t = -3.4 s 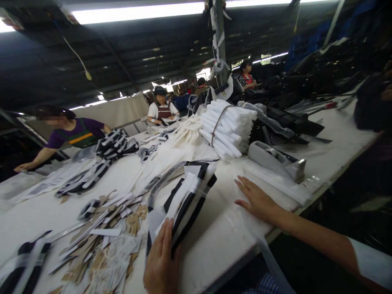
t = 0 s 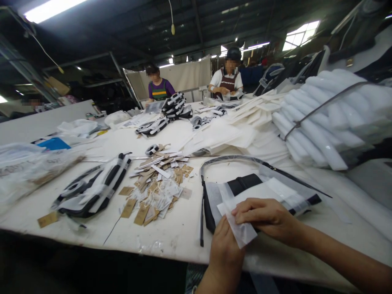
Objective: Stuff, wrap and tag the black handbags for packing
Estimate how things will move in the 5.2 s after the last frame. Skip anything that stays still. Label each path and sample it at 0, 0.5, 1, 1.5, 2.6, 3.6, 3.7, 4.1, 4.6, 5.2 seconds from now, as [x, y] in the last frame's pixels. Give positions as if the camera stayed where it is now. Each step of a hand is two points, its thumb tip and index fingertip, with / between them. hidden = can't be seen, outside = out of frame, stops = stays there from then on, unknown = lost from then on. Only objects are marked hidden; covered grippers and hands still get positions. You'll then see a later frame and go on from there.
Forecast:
translucent wrapping strip: [236, 216] [241, 218] [246, 225] [244, 222] [253, 263] [246, 229] [247, 227] [259, 279] [265, 284] [242, 222]
left hand: [249, 231]/[249, 219] [242, 234]/[241, 221] [234, 233]/[247, 220] [233, 232]/[245, 218] [229, 233]/[246, 218] [247, 248]/[246, 218] [245, 241]/[248, 221] [239, 234]/[247, 225] [239, 234]/[248, 225] [238, 231]/[244, 225]
right hand: [246, 223]/[236, 223] [261, 232]/[247, 233] [253, 206]/[242, 203] [219, 191]/[220, 195] outside [251, 225]/[244, 222] [251, 225]/[245, 223] outside/[259, 275] outside [253, 214]/[238, 216]

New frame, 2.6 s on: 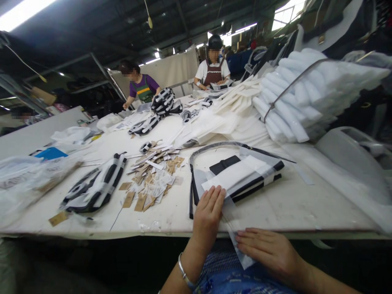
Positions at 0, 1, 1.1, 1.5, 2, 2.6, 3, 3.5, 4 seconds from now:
black handbag in white wrapping: [236, 176] [236, 176] [236, 175] [235, 177] [235, 177] [233, 176] [229, 174] stops
translucent wrapping strip: [233, 225] [225, 199] [226, 198] [237, 235] [240, 237] [222, 195] [221, 193] [222, 192] [221, 190]
left hand: [213, 205]/[224, 190] [227, 213]/[224, 190] [224, 208]/[225, 192] [220, 204]/[226, 196] [220, 204]/[227, 196] [218, 201]/[223, 197] [215, 201]/[220, 196] [218, 201]/[221, 195] [214, 201]/[220, 188]
right hand: [252, 254]/[237, 246] [229, 196]/[224, 195] [229, 195]/[225, 195] [263, 244]/[236, 232] [251, 251]/[237, 244] [230, 187]/[218, 190] [217, 186]/[218, 183] [213, 181]/[213, 176] [296, 158]/[291, 154]

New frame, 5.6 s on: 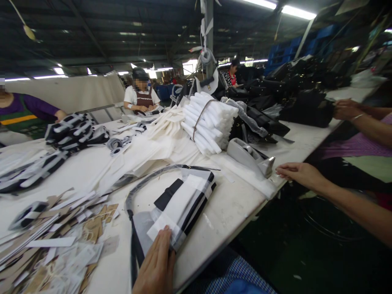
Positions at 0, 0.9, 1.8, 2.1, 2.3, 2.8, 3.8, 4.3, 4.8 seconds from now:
black handbag in white wrapping: [175, 209] [170, 215] [170, 214] [169, 214] [171, 210] [175, 212] [173, 216] [184, 208] [173, 216]
translucent wrapping strip: [171, 229] [167, 233] [167, 235] [165, 234] [167, 234] [168, 232] [169, 233] [169, 236] [155, 245]
piece of clear tape: [274, 170] [165, 225] [163, 227] [162, 226] [161, 224] hidden hidden hidden hidden
left hand: [165, 248]/[168, 230] [164, 246]/[169, 232] [164, 243]/[168, 233] [161, 243]/[167, 233] [163, 242]/[167, 232] [163, 248]/[169, 233] [163, 248]/[170, 233] [141, 252]/[138, 232] [94, 224]/[116, 211]
right hand: [278, 170]/[277, 172] [164, 219]/[165, 225] [161, 227]/[157, 215] [158, 225]/[154, 210] [156, 224]/[151, 211] [146, 206]/[149, 205] [142, 217]/[151, 211] [195, 174]/[194, 168] [199, 175]/[197, 168]

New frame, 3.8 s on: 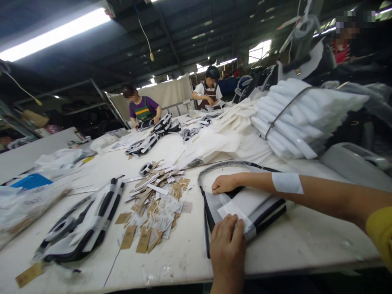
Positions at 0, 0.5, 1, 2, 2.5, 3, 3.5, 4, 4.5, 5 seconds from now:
black handbag in white wrapping: [246, 208] [250, 206] [246, 208] hidden hidden hidden [233, 225] [240, 249] [237, 241] [241, 239]
translucent wrapping strip: [242, 220] [244, 224] [234, 224] hidden hidden hidden hidden hidden hidden hidden
coiled wrapped shoulder strap: [194, 164] [194, 164] [194, 164] [194, 164] [209, 149] [237, 122] [258, 180] [217, 192] [213, 184] [214, 181]
left hand: [234, 231]/[243, 221] [218, 223]/[216, 207] [191, 187]/[199, 184] unknown
right hand: [211, 197]/[217, 195] [270, 175]/[267, 169] [280, 177]/[274, 169] unknown

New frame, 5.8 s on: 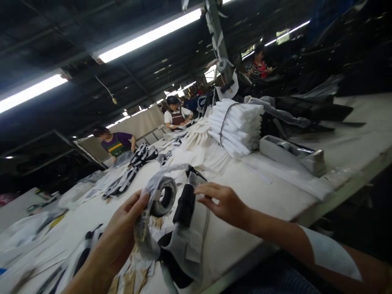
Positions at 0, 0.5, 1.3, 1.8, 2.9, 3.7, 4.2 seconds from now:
black handbag in white wrapping: [184, 233] [189, 224] [184, 226] [187, 230] [182, 241] stops
coiled wrapped shoulder strap: [163, 196] [169, 179] [167, 188] [170, 188] [178, 182] [175, 185] [173, 183]
white and brown paper strip: [260, 174] [260, 174] [246, 203] [206, 187] [169, 222] [121, 199] [131, 200]
left hand: [154, 193]/[155, 190] [160, 177]/[159, 171] [159, 185]/[159, 177] [160, 183]/[162, 178] [175, 190]/[172, 182] [173, 188]/[139, 165] [170, 186]/[167, 188]
right hand: [200, 200]/[196, 193] [258, 178]/[262, 179] [257, 193]/[254, 194] [226, 189]/[224, 192] [177, 198]/[176, 199] [169, 184]/[167, 193] [179, 194]/[170, 186]

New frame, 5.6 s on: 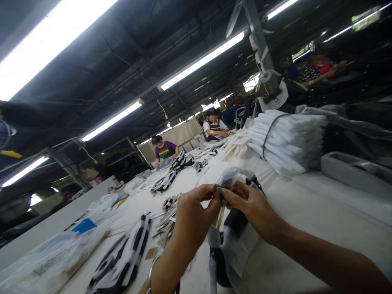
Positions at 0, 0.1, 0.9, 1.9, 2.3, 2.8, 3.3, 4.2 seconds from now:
black handbag in white wrapping: [236, 241] [236, 241] [239, 232] [241, 223] [242, 225] [241, 224] [232, 236] [232, 237]
coiled wrapped shoulder strap: [228, 183] [228, 183] [225, 185] [219, 195] [218, 194] [218, 195] [219, 200] [220, 199]
piece of clear tape: hidden hidden hidden hidden hidden outside [238, 201] [224, 199]
left hand: [219, 194]/[224, 195] [219, 194]/[223, 195] [223, 208]/[220, 184] [218, 196]/[208, 190] [217, 195]/[208, 191] [218, 197]/[210, 192] [223, 201]/[218, 193] [222, 201]/[218, 201]
right hand: [222, 190]/[222, 194] [221, 190]/[222, 194] [225, 193]/[219, 193] outside outside outside [238, 207]/[238, 210] [221, 198]/[237, 214]

